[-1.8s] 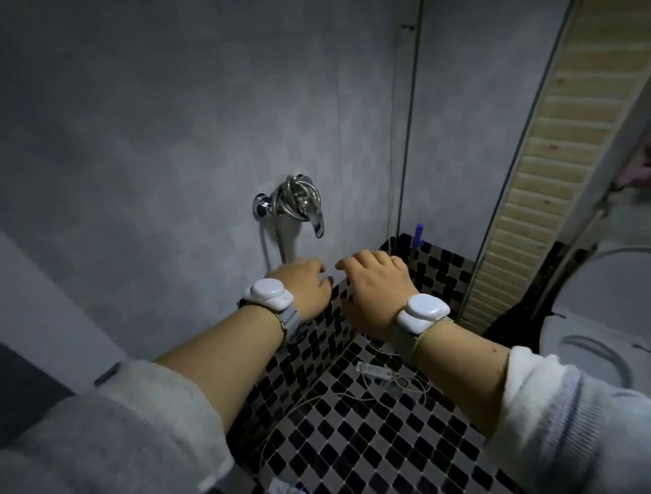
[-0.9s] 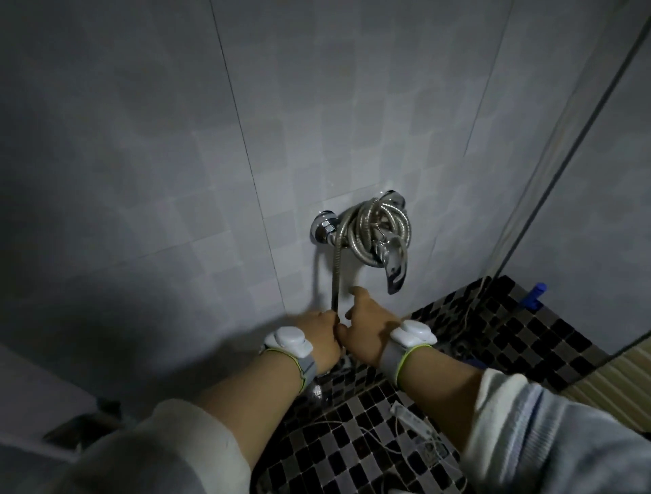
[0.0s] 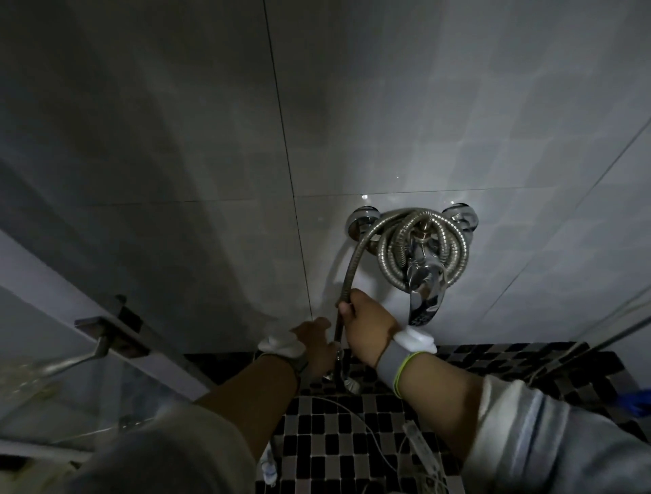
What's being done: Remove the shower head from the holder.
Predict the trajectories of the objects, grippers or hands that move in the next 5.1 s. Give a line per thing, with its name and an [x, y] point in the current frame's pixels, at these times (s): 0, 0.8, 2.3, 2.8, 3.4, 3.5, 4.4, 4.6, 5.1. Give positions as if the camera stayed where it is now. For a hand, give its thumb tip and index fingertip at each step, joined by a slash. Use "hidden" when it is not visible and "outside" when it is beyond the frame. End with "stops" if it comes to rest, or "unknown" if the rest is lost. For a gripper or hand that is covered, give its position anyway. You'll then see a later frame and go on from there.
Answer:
chrome shower head: [342, 379] [342, 365] [326, 323] [308, 334] [315, 336] [318, 337] [323, 338] [320, 341] [315, 346]
metal shower hose: [392, 239] [418, 213] [384, 272] [365, 254] [383, 254] [388, 252] [392, 304] [390, 341] [372, 298]
left hand: [337, 339]/[325, 319] [343, 331]/[334, 329] [317, 266]/[305, 276] [302, 272]/[291, 278] [319, 277]/[303, 285] [323, 279]/[307, 286] [321, 278]/[298, 290] [319, 286]/[296, 295] [317, 284]/[293, 295]
right hand: [342, 302]/[341, 303] [349, 251]/[347, 263] [414, 302]/[398, 316] [380, 224]/[377, 214] [402, 210]/[390, 227] [410, 208]/[405, 222] [397, 314]/[409, 318] [400, 299]/[392, 298] [365, 236]/[376, 225]

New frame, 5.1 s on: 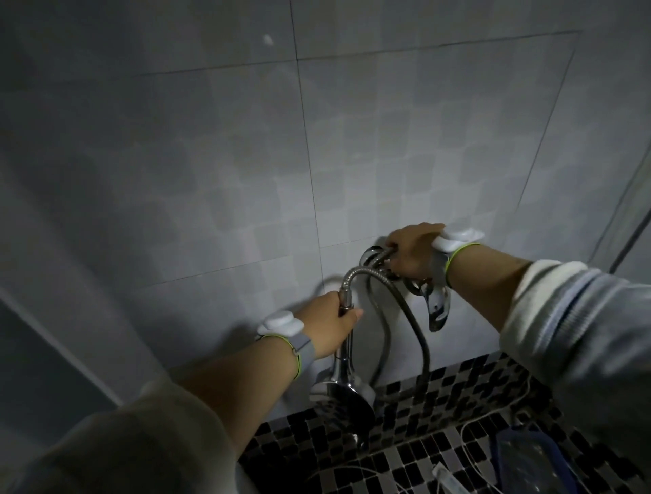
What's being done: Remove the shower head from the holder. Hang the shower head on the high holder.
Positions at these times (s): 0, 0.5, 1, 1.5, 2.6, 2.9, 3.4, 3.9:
chrome shower head: [343, 388] [345, 384] [342, 398] [327, 427] [397, 456] [421, 435] [469, 363] [471, 331]
metal shower hose: [402, 311] [382, 298] [386, 307] [380, 352] [385, 311] [385, 309] [391, 335] [396, 337]
left hand: [361, 307]/[343, 320] [353, 296]/[337, 312] [357, 306]/[339, 321] [346, 328]/[330, 344] [397, 347]/[389, 369] [399, 349]/[395, 364] [385, 340]/[394, 335] [392, 343]/[409, 346]
right hand: [387, 264]/[390, 255] [408, 239]/[413, 240] [426, 295]/[437, 289] [390, 353]/[385, 337] [403, 392]/[387, 370] [418, 396]/[415, 400] [453, 361]/[451, 355] [434, 343]/[431, 349]

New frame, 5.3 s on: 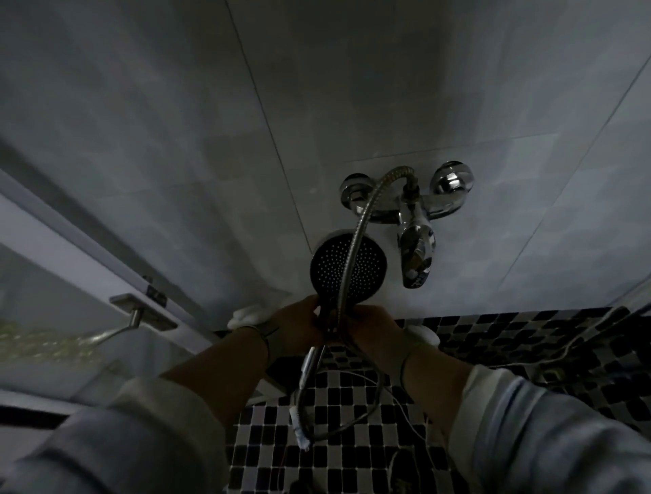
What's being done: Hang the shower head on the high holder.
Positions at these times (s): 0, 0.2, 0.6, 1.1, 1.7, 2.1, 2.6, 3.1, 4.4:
chrome shower head: [344, 275] [329, 274] [282, 268] [247, 210] outside hidden hidden hidden hidden
metal shower hose: [344, 295] [343, 307] [363, 317] [298, 466] outside [196, 412] [161, 154] [129, 40] outside
left hand: [343, 348]/[331, 297] [330, 340]/[320, 316] [287, 339]/[284, 311] [272, 291]/[277, 290] [148, 152]/[189, 168] [113, 58]/[144, 82] outside outside outside
right hand: [340, 314]/[343, 325] [333, 319]/[329, 325] [340, 332]/[350, 311] [240, 329]/[252, 300] [109, 130]/[159, 138] outside unknown

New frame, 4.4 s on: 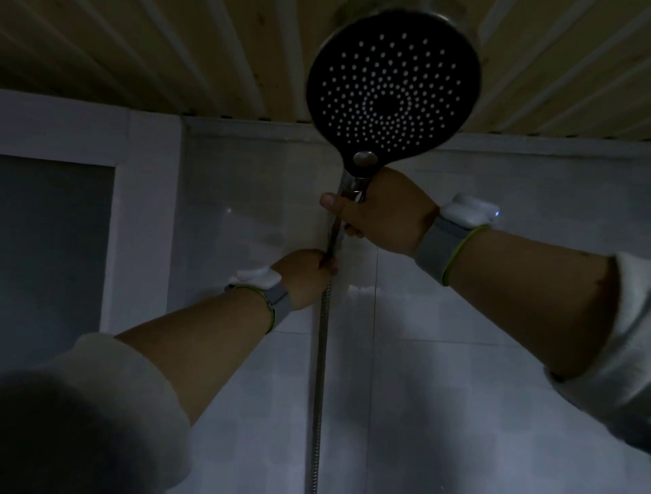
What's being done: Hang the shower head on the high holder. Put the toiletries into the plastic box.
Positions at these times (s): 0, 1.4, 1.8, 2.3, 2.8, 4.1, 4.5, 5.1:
chrome shower head: [388, 107] [342, 126] [338, 129] [303, 126] [301, 128] [354, 140] [354, 140] hidden
metal shower hose: [320, 382] [327, 368] [330, 366] [323, 365] [348, 369] [328, 408] stops
left hand: [330, 259]/[327, 275] [328, 245]/[312, 249] [333, 246]/[321, 239] [255, 234]/[267, 255] [339, 245]/[322, 234] [327, 278]/[317, 279] [387, 367]/[368, 365] outside
right hand: [322, 194]/[337, 200] [314, 211]/[335, 193] [324, 215]/[337, 210] [321, 217]/[331, 203] [325, 222]/[326, 200] [352, 256]/[353, 223] [417, 348]/[412, 327] outside

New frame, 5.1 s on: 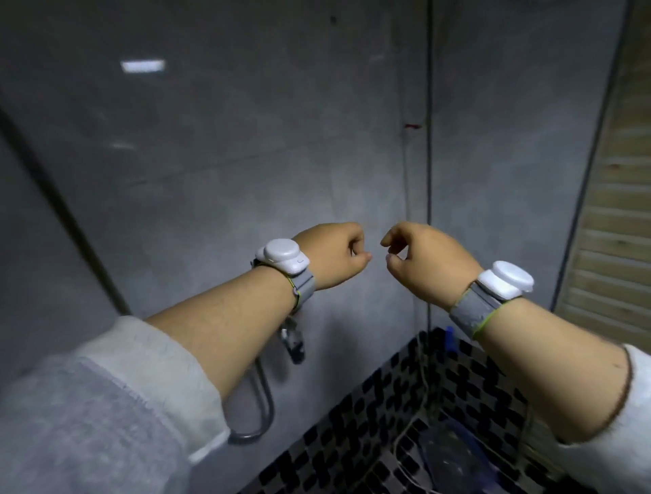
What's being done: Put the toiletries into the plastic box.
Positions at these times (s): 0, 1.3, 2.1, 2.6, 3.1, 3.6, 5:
left hand: [375, 252]/[361, 253] outside unknown
right hand: [395, 253]/[388, 242] outside unknown

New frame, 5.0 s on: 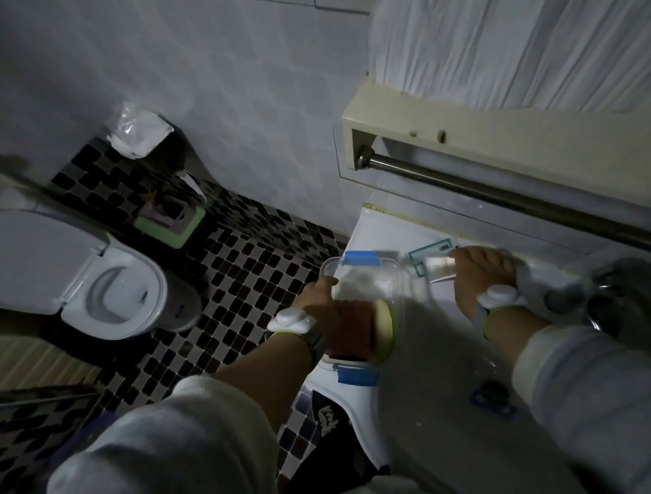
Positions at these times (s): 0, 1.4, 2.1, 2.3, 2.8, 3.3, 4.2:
clear plastic box with blue clips and sponges: [361, 316] [367, 300] [372, 300] [371, 298] [363, 302] [363, 304] [372, 283]
toiletry tube and teal packet: [439, 263] [434, 277] [448, 270] [456, 241] [365, 262] [352, 268] [386, 255]
left hand: [341, 302]/[335, 281] [354, 314]/[346, 273] [379, 321]/[359, 283] [386, 320]/[362, 286] [375, 318]/[354, 287] [371, 307]/[356, 292] [386, 289]/[365, 260]
right hand: [462, 272]/[453, 258] [414, 276]/[446, 263] [443, 258]/[448, 273] [453, 232]/[447, 246] [365, 268]/[381, 263] [373, 269]/[372, 267] [405, 272]/[399, 273]

